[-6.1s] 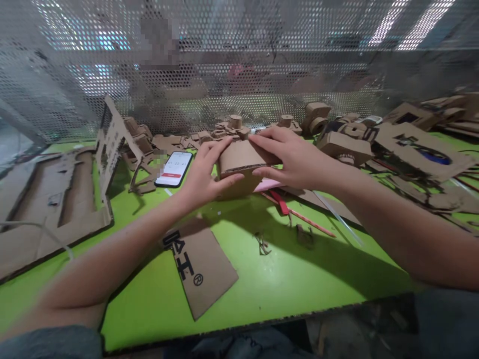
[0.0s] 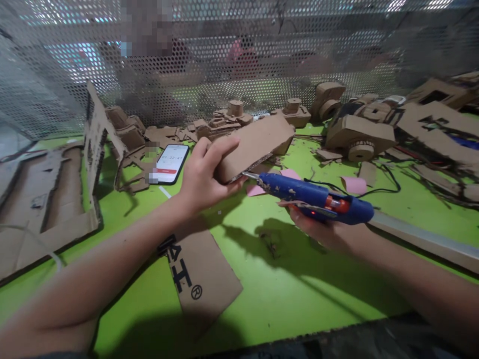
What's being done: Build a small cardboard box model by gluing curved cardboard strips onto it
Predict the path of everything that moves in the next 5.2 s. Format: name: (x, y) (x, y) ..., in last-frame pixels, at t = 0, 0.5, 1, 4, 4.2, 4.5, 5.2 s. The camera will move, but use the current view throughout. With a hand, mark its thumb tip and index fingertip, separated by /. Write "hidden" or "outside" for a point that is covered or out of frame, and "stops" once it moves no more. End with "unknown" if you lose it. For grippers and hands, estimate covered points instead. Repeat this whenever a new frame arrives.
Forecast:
cardboard box model with long curved strip: (251, 150) (251, 149) (250, 148) (251, 151) (250, 150) (225, 157) (235, 177)
blue hot glue gun: hidden (317, 185) (329, 172) (317, 189) (330, 169) (319, 173) (319, 168)
pink paper template: (259, 189) (259, 189) (275, 182) (268, 189) (275, 185) (275, 185) (295, 201)
left hand: (246, 178)/(237, 140) (244, 175)/(237, 138) (244, 173)/(236, 139) (242, 175)/(235, 143) (241, 174)/(232, 141) (220, 147)/(209, 120) unknown

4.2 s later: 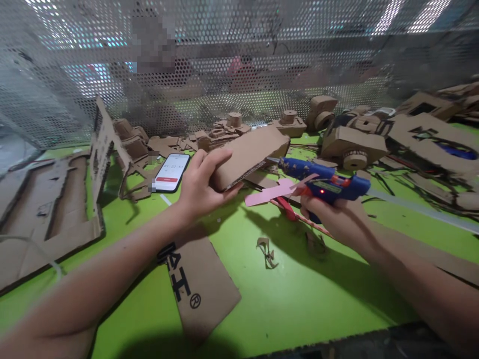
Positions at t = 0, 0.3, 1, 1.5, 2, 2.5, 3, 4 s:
cardboard box model with long curved strip: (247, 161) (223, 168) (234, 186) (240, 197) (255, 156) (260, 153) (258, 161) (253, 164)
blue hot glue gun: (323, 178) (314, 182) (316, 177) (313, 177) (319, 186) stops
pink paper template: (271, 193) (272, 194) (291, 210) stops
left hand: (239, 183)/(230, 152) (218, 159)/(208, 134) unknown
right hand: (298, 197)/(294, 200) (303, 193)/(302, 190) (320, 181)/(316, 176) (315, 170)/(306, 175) (305, 172)/(301, 175) (279, 164)/(284, 175) (249, 188)/(259, 183) (268, 173)/(271, 162)

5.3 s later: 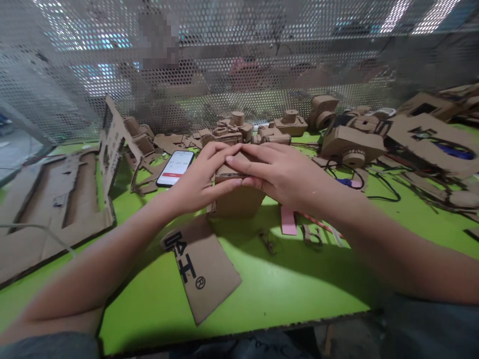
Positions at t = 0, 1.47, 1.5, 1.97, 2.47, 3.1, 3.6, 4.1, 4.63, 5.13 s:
cardboard box model with long curved strip: (238, 187) (239, 183) (239, 183) (250, 166) (251, 162) (243, 225) (248, 232) (244, 205) (238, 210) (251, 213)
left hand: (242, 183)/(245, 146) (237, 176)/(240, 155) (238, 177)/(239, 156) (234, 186)/(251, 139) (229, 158)/(222, 129) (226, 176)/(247, 190) (225, 174)/(247, 190) unknown
right hand: (241, 176)/(223, 161) (258, 178)/(239, 147) (257, 179)/(238, 148) (263, 179)/(245, 139) (310, 106)/(302, 122) (240, 180)/(243, 174) (241, 184)/(242, 177) (240, 168)/(231, 158) (239, 175)/(225, 167) (239, 178)/(231, 174)

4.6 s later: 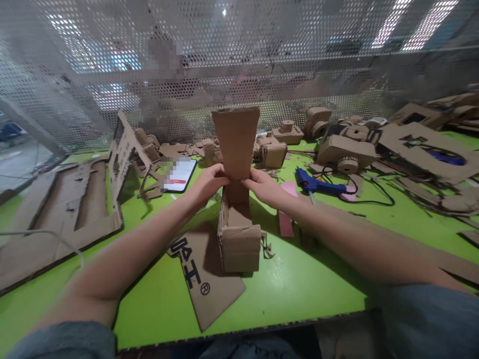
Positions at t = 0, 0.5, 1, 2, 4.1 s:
cardboard box model with long curved strip: (239, 214) (251, 217) (269, 225) (256, 226) (294, 225)
left hand: (230, 183)/(229, 177) (228, 184)/(231, 177) (239, 199)/(250, 177) (239, 175)/(237, 171) (235, 178)/(244, 165)
right hand: (239, 181)/(226, 174) (239, 184)/(232, 180) (251, 180)/(239, 176) (245, 170)/(237, 160) unknown

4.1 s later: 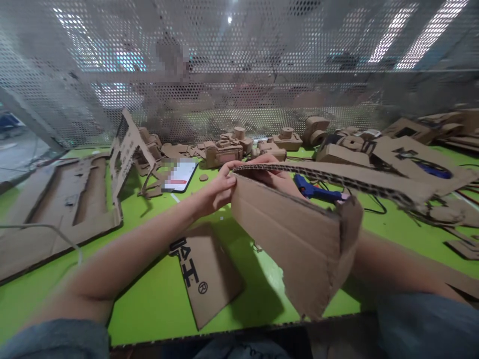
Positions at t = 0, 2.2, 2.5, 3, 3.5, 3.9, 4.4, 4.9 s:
cardboard box model with long curved strip: (292, 227) (281, 220) (285, 217) (269, 206) (256, 199) stops
left hand: (238, 180)/(245, 168) (257, 208)/(254, 202) (267, 206)/(259, 169) (265, 204)/(264, 169) (256, 202)/(260, 174) (258, 204)/(262, 173) (256, 200)/(268, 177) (257, 212)/(265, 171)

